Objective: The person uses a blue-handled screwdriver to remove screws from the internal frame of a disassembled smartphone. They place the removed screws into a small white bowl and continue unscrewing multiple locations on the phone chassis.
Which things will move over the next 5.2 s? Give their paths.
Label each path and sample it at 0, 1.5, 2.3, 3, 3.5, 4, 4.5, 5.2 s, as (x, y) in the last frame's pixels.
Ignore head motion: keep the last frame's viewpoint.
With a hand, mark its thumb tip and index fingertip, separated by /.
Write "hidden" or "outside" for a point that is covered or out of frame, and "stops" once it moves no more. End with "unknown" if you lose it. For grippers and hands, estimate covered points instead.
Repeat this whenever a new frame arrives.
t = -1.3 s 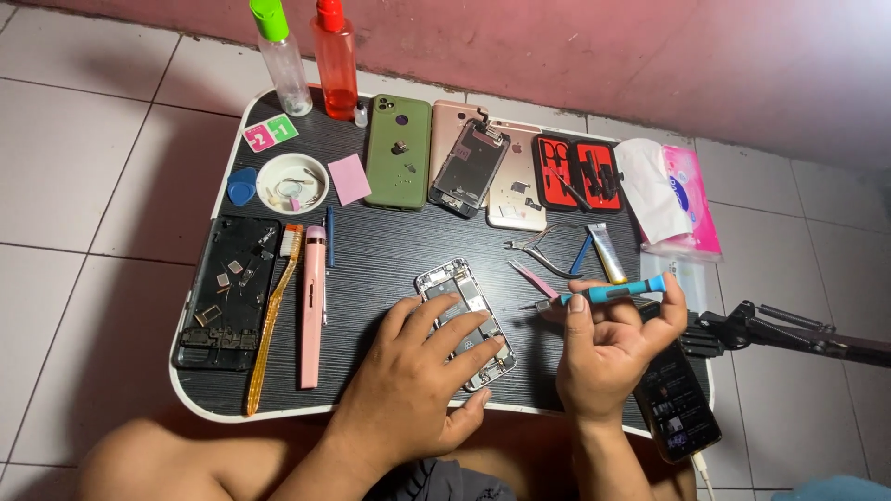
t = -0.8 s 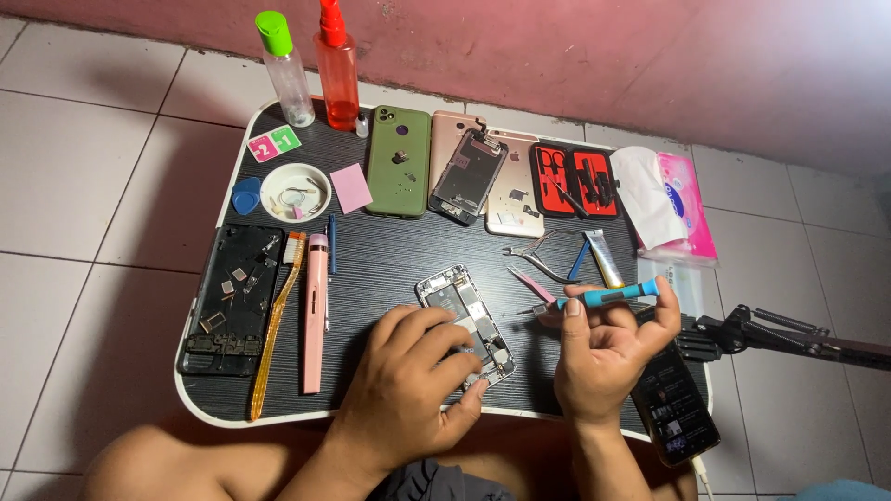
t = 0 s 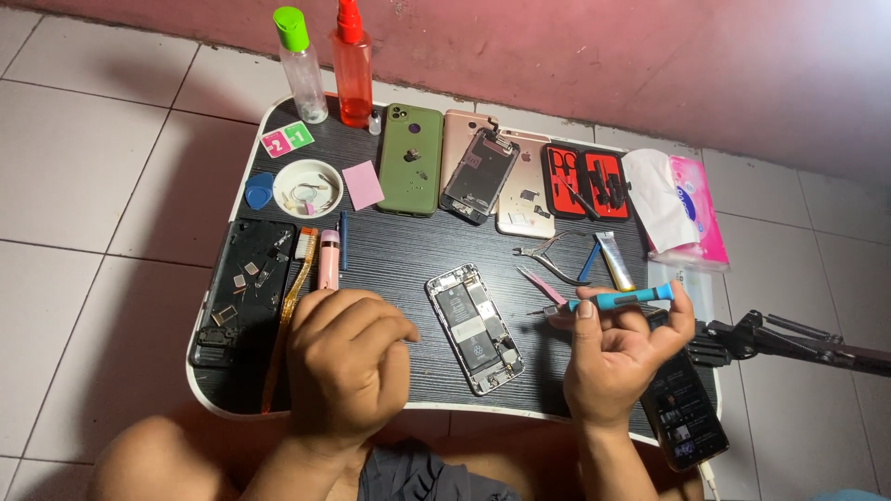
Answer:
blue-handled screwdriver: (615, 299) (557, 269) (524, 244) (501, 249) (494, 249) (486, 257) (507, 249) (506, 251)
left hand: (388, 329)/(411, 346) (472, 341)/(434, 287) (464, 346)/(432, 284) (464, 347)/(424, 278) (464, 348)/(422, 277) (464, 346)/(421, 275) (439, 299)/(431, 285) (434, 292)/(431, 288)
right hand: (591, 306)/(664, 288) (531, 275)/(603, 254) (499, 259)/(555, 219) (475, 271)/(529, 227) (468, 273)/(518, 228) (463, 278)/(512, 240) (472, 269)/(542, 217) (469, 271)/(537, 221)

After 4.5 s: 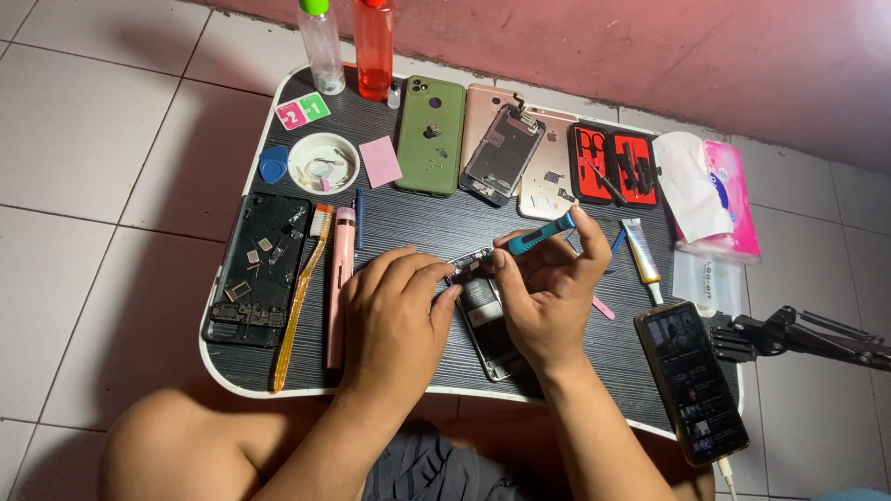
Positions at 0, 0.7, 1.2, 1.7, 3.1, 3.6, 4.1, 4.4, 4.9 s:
left hand: (458, 287)/(451, 272) (454, 280)/(450, 276) (458, 291)/(447, 264) (456, 305)/(440, 262) (470, 299)/(435, 266) stops
right hand: (495, 257)/(573, 206) (491, 260)/(568, 209) (493, 257)/(571, 212) (486, 262)/(556, 213) (461, 258)/(508, 248) (450, 263)/(500, 257) (451, 263)/(502, 259) (449, 256)/(506, 269) (448, 250)/(501, 260)

